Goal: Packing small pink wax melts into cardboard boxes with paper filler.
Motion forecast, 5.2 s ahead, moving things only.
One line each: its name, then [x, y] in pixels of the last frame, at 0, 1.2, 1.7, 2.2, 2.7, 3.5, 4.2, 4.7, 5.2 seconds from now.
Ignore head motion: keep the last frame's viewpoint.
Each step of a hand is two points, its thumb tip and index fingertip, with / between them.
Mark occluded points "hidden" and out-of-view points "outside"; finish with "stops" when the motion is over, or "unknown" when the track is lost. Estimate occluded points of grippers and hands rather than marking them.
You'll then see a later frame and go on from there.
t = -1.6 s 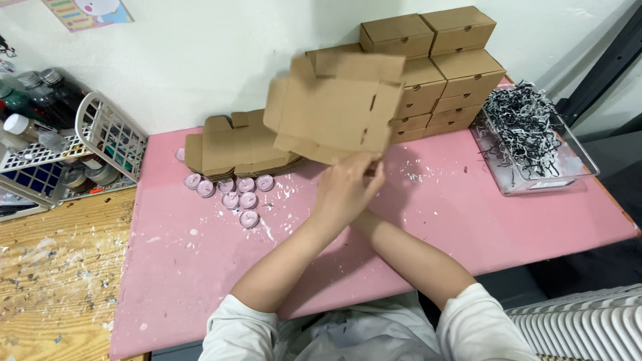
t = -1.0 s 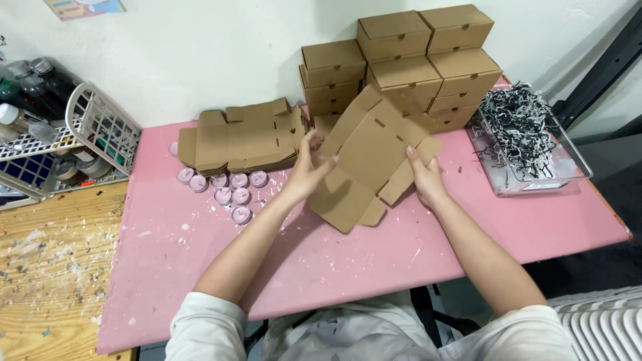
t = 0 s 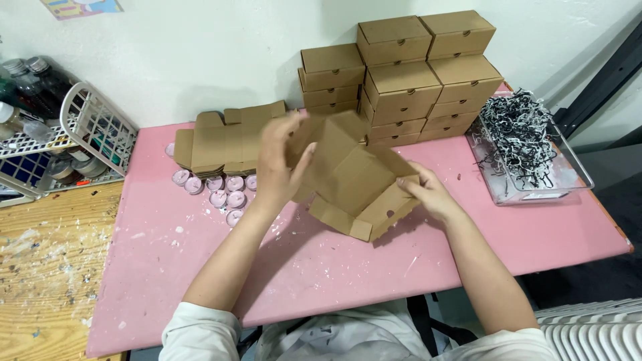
brown cardboard box: [353, 178] [363, 194] [365, 192] [366, 182] [367, 180] [376, 185] [381, 174] [387, 170] [392, 185]
left hand: [316, 147]/[309, 124] [347, 230]/[348, 182] [337, 262]/[352, 177] [349, 222]/[351, 178] [351, 223]/[350, 214] [355, 233]/[352, 224] [361, 211]/[355, 195] [391, 200]/[392, 176] [522, 168]/[522, 124]
right hand: [396, 188]/[392, 167] [373, 228]/[364, 179] [372, 224]/[370, 182] [387, 201]/[379, 172] [377, 229]/[378, 220] [406, 170]/[411, 159] [409, 161]/[412, 147] [505, 173]/[521, 145] [546, 145]/[543, 129]

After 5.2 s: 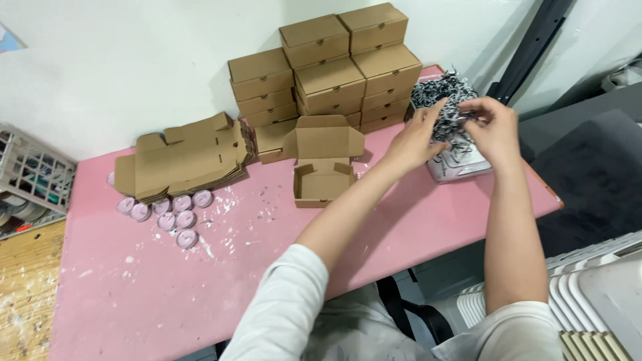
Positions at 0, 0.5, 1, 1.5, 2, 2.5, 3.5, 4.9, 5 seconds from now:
clump of black and white shredded paper: [451, 125] [432, 117] [343, 115] [325, 156] [320, 166] [320, 180] [323, 192] [342, 193] [342, 192]
left hand: [451, 146]/[444, 103] [422, 111]/[423, 105] [326, 99]/[333, 98] [322, 134]/[329, 137] [319, 155]/[323, 150] [314, 175]/[315, 166] [302, 191]/[297, 181] [346, 201]/[340, 199] [346, 203]/[338, 201]
right hand: [469, 120]/[464, 106] [450, 138]/[449, 129] [469, 144]/[480, 115] [335, 180]/[333, 128] [338, 170]/[335, 146] [338, 180]/[331, 162] [353, 179]/[356, 172] [446, 164]/[459, 158] [454, 154]/[450, 146]

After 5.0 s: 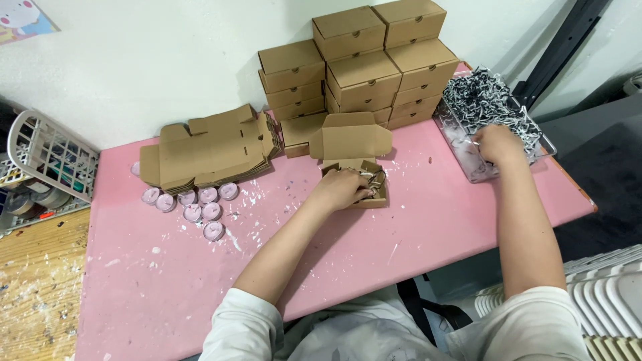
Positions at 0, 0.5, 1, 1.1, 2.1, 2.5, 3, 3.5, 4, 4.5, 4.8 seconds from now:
clump of black and white shredded paper: [369, 185] [370, 186] [338, 197] stops
small clear plastic bag: [475, 147] [474, 102] [407, 105] [394, 112] [334, 196] [333, 170] [266, 142] [216, 147] [225, 150] [258, 150] [323, 184]
round pink wax melt: [229, 191] [229, 191] [229, 191] [229, 191] [229, 191] [229, 191] [229, 191] [229, 191] [237, 201] [324, 160] [347, 152]
left hand: [370, 196]/[361, 195] [372, 195]/[365, 188] [365, 180]/[358, 167] [357, 172]/[343, 157] [334, 172]/[331, 165] [322, 156]/[323, 153] [252, 138]/[249, 136] [190, 139]/[187, 141] [195, 141]/[193, 143] [232, 140]/[230, 141] [310, 164]/[311, 163]
right hand: [478, 150]/[474, 141] [481, 110]/[476, 104] [445, 105]/[445, 100] [423, 115]/[423, 110] [350, 175]/[348, 171] [349, 187]/[339, 177] [351, 193]/[341, 196] [261, 222]/[261, 200] [239, 213]/[249, 190] [333, 175]/[325, 149] [353, 164]/[354, 141]

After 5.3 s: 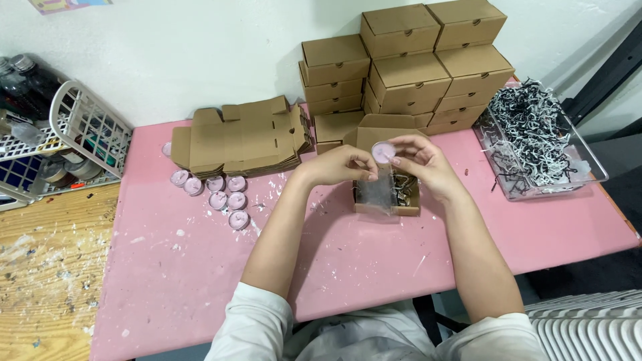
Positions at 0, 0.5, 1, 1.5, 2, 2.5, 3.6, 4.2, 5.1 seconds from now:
small clear plastic bag: [376, 193] [381, 188] [398, 160] [401, 159] [382, 191] [377, 189] [383, 179] stops
round pink wax melt: [383, 152] [381, 181] [395, 166] [401, 165] [384, 196] [381, 194] [384, 181] stops
left hand: [375, 181]/[375, 179] [376, 172]/[378, 169] [382, 147]/[375, 147] [372, 152]/[368, 131] [352, 165]/[346, 155] [350, 185]/[345, 179] [365, 213]/[352, 163] [371, 202]/[343, 157] [363, 192]/[341, 157]
right hand: [395, 161]/[394, 139] [393, 162]/[381, 161] [406, 157]/[402, 153] [410, 149]/[410, 144] [380, 181]/[379, 176] [374, 196]/[378, 173] [411, 168]/[419, 156] [422, 156]/[421, 151] [412, 161]/[403, 154]

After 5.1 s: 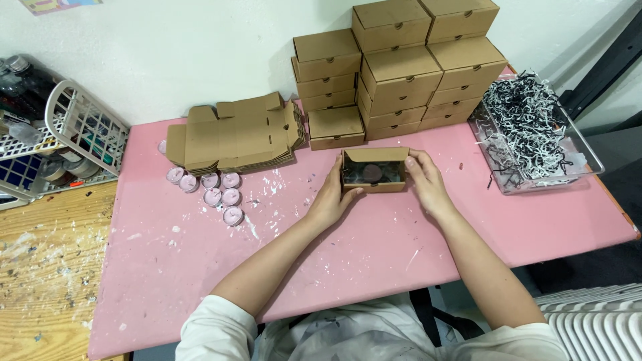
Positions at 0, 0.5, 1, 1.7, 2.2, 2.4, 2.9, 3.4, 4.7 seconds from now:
brown cardboard box: [374, 169] [372, 170] [370, 170] [364, 172] [342, 141] [338, 123] [340, 117] stops
brown cardboard box blank: [235, 132] [235, 132] [235, 132] [235, 132] [235, 132] [235, 132] [235, 132] [238, 142] [254, 130]
left hand: [361, 191]/[338, 156] [361, 185]/[338, 151] [354, 179]/[344, 158] [358, 195]/[339, 152] [331, 163]/[311, 125] [334, 145]/[305, 112] [307, 145]/[287, 117] [307, 143]/[297, 140] [284, 118]/[286, 124]
right hand: [411, 159]/[402, 152] [392, 174]/[396, 154] [391, 175]/[393, 162] [392, 177]/[387, 163] [375, 180]/[367, 167] [358, 178]/[346, 160] [344, 161]/[342, 141] [329, 158]/[332, 139] [268, 180]/[288, 124]

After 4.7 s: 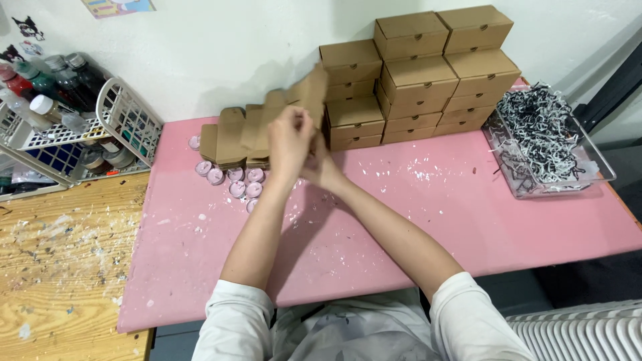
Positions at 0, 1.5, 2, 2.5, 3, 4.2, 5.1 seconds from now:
brown cardboard box blank: [279, 120] [350, 115] [378, 150] [367, 145] [369, 159] [391, 145] [393, 166]
left hand: [305, 114]/[306, 120] [340, 165]/[342, 157] [338, 169]/[335, 161] [365, 209]/[329, 144] [361, 207]/[348, 158] [374, 184]/[362, 133] [375, 215]/[379, 162]
right hand: [286, 172]/[307, 122] [407, 161]/[411, 140] [418, 156]/[425, 116] [407, 172]/[409, 125] [390, 179]/[402, 130] [399, 191]/[404, 135] [394, 195]/[400, 158]

